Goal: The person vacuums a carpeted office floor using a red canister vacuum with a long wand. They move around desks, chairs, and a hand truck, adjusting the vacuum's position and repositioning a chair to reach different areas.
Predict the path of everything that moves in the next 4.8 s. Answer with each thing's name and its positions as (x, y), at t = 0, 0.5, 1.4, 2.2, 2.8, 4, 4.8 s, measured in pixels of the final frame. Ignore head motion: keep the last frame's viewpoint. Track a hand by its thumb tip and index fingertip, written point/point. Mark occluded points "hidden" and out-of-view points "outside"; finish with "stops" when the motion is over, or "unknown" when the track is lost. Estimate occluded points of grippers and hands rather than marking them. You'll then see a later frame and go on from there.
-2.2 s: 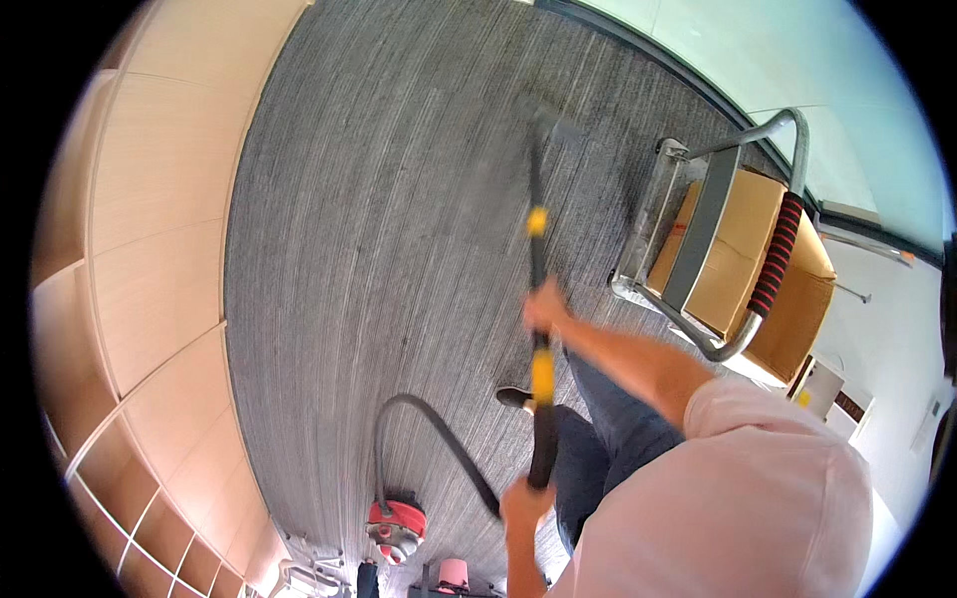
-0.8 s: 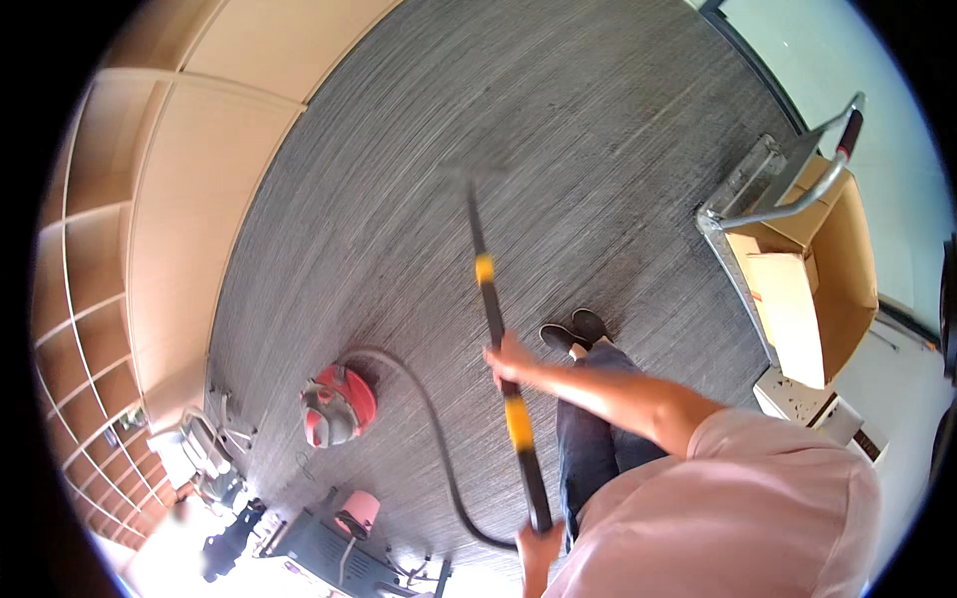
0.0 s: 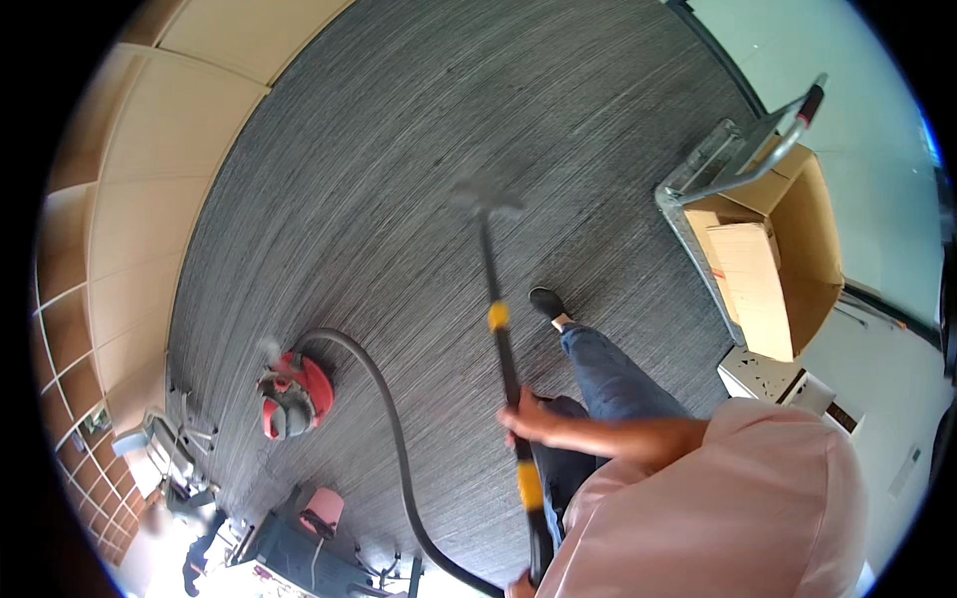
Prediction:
black and yellow vacuum wand: (513, 392) (468, 436) (470, 483) (602, 454) (631, 477) (698, 460) (727, 413)
hand truck with open cardboard box: (755, 247) (755, 247) (755, 247) (755, 247) (755, 247) (755, 247) (762, 222)
left hand: (545, 574)/(533, 577) (470, 575)/(456, 569) outside/(430, 597) (526, 552)/(515, 541) (546, 564)/(537, 554) (762, 389)/(757, 366) (716, 60)/(711, 40)
right hand: (499, 413)/(512, 401) (455, 436)/(471, 421) (450, 476)/(469, 468) (583, 435)/(578, 436) (619, 466)/(617, 465) (688, 458)/(687, 463) (722, 409)/(717, 415)

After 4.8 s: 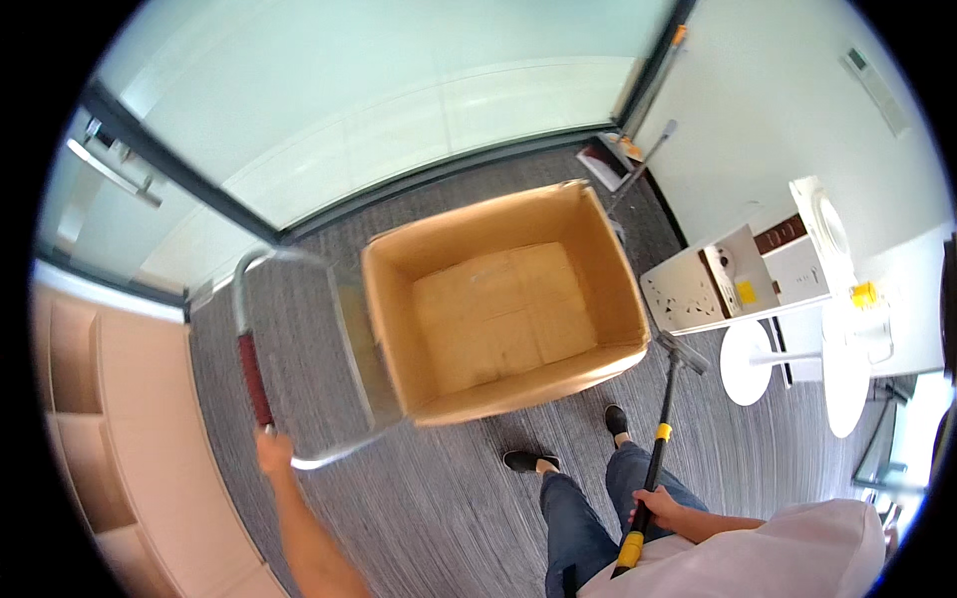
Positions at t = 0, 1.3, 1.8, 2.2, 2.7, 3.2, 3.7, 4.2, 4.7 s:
black and yellow vacuum wand: (650, 481) (468, 333) (532, 445) (422, 337) (514, 413) (541, 440) (401, 333) (561, 492) (391, 297)
hand truck with open cardboard box: (486, 311) (302, 516) stops
left hand: (276, 437)/(261, 427) (566, 460)/(564, 470) (669, 536)/(669, 543) (524, 405)/(519, 419) (662, 505)/(648, 526) (698, 521)/(690, 536) (522, 392)/(520, 404) (727, 524)/(722, 534) (488, 361)/(485, 373)
right hand: (636, 495)/(642, 497) (467, 349)/(479, 347) (535, 466)/(544, 449) (426, 354)/(435, 349) (516, 430)/(527, 423) (538, 455)/(552, 440) (412, 352)/(419, 342) (582, 512)/(586, 496) (397, 312)/(404, 306)

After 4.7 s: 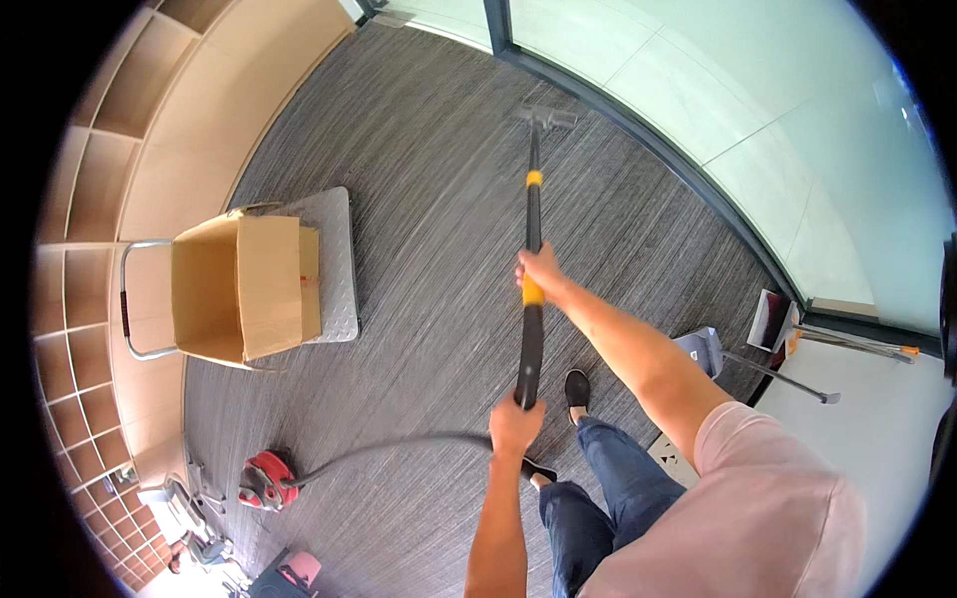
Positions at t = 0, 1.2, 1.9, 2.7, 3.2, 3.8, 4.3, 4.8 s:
black and yellow vacuum wand: (534, 239) (630, 300) (570, 196) (662, 305) (528, 182) (478, 452) (474, 340) (452, 513)
left hand: (538, 407)/(524, 403) (590, 481)/(570, 475) (565, 366)/(552, 366) (627, 471)/(611, 462) (550, 338)/(542, 344) outside (484, 488)/(476, 486) outside
right hand: (522, 251)/(532, 249) (604, 325)/(614, 322) (552, 208)/(562, 209) (641, 316)/(650, 312) (515, 197)/(525, 195) (467, 481)/(485, 456) (470, 359)/(485, 348) (433, 549)/(456, 536)

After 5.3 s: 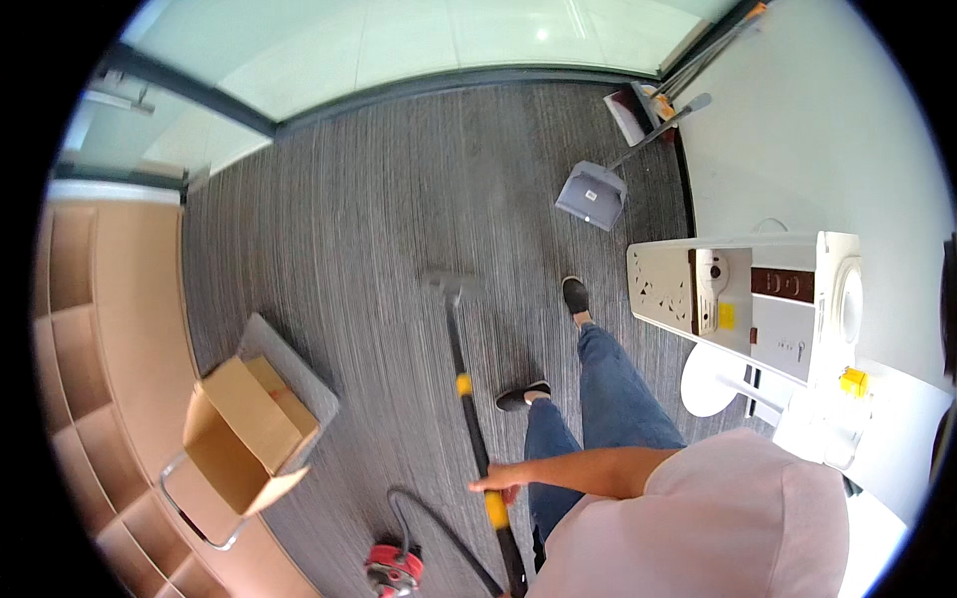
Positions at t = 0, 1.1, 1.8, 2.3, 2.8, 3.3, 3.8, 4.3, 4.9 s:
black and yellow vacuum wand: (478, 444) (576, 262) (644, 241) (638, 282) (526, 390) (657, 256) (638, 306) (571, 352) (602, 312)
gray long-handled dustpan: (592, 194) (547, 132) stops
left hand: (539, 579)/(526, 580) (533, 242)/(505, 246) (617, 365)/(598, 365) (604, 450)/(584, 439) (523, 554)/(504, 547) (629, 401)/(613, 391) (627, 487)/(604, 482) (570, 536)/(545, 530) (606, 484)/(586, 476)
right hand: (476, 473)/(496, 467) (570, 25)/(579, 26) (624, 255)/(628, 267) (613, 296)/(614, 303) (507, 402)/(519, 403) (627, 267)/(627, 277) (625, 319)/(629, 325) (556, 366)/(562, 368) (589, 330)/(594, 336)

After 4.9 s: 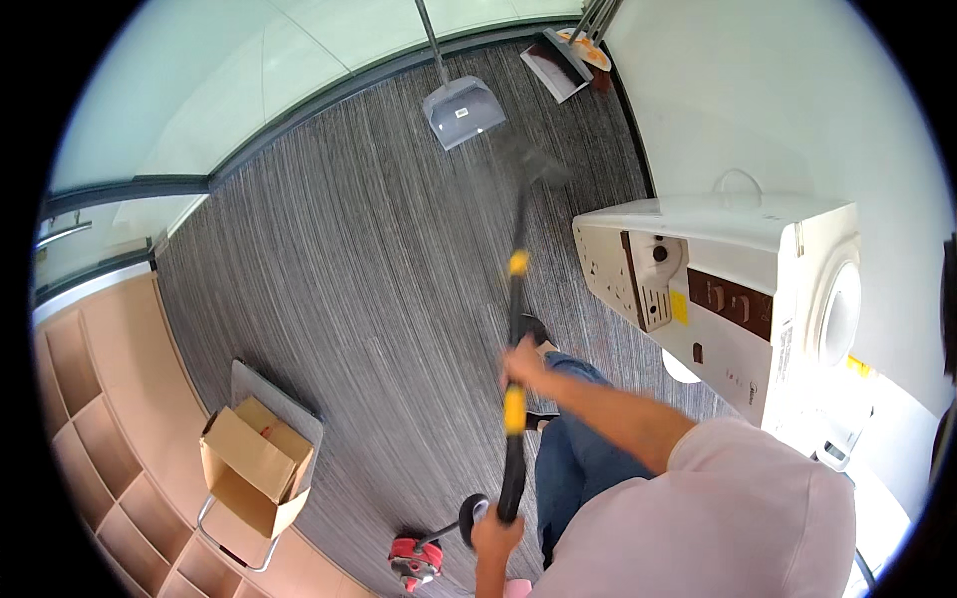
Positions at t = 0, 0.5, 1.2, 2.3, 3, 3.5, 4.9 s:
black and yellow vacuum wand: (516, 329) (561, 338) (430, 387) (468, 409) (490, 508) (537, 474) (601, 425)
left hand: (521, 517)/(504, 507) (549, 524)/(534, 517) (420, 563)/(407, 558) (516, 554)/(501, 543) outside/(522, 595) (558, 578)/(548, 574) (625, 528)/(617, 521)
right hand: (506, 348)/(519, 349) (546, 356)/(548, 363) (420, 395)/(425, 401) (458, 419)/(466, 419) (489, 512)/(503, 501) (528, 479)/(539, 467) (586, 413)/(588, 416)

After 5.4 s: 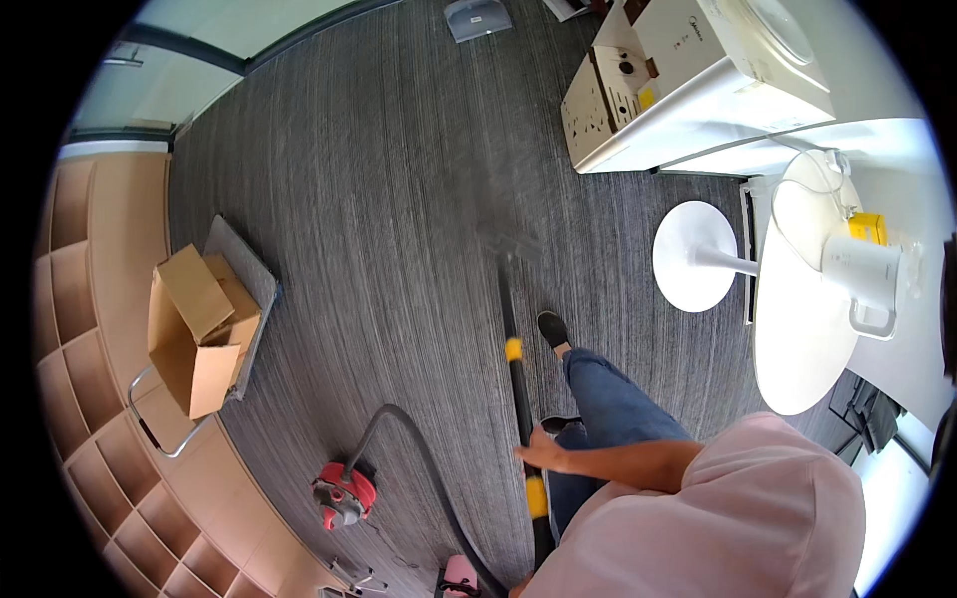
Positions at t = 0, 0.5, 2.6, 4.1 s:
black and yellow vacuum wand: (523, 419) (484, 376) (550, 525) (456, 553)
left hand: (551, 570)/(531, 562) (538, 522)/(523, 519) outside outside
right hand: (515, 445)/(537, 431) (494, 395)/(502, 389) (539, 543)/(540, 542) (452, 554)/(457, 553)

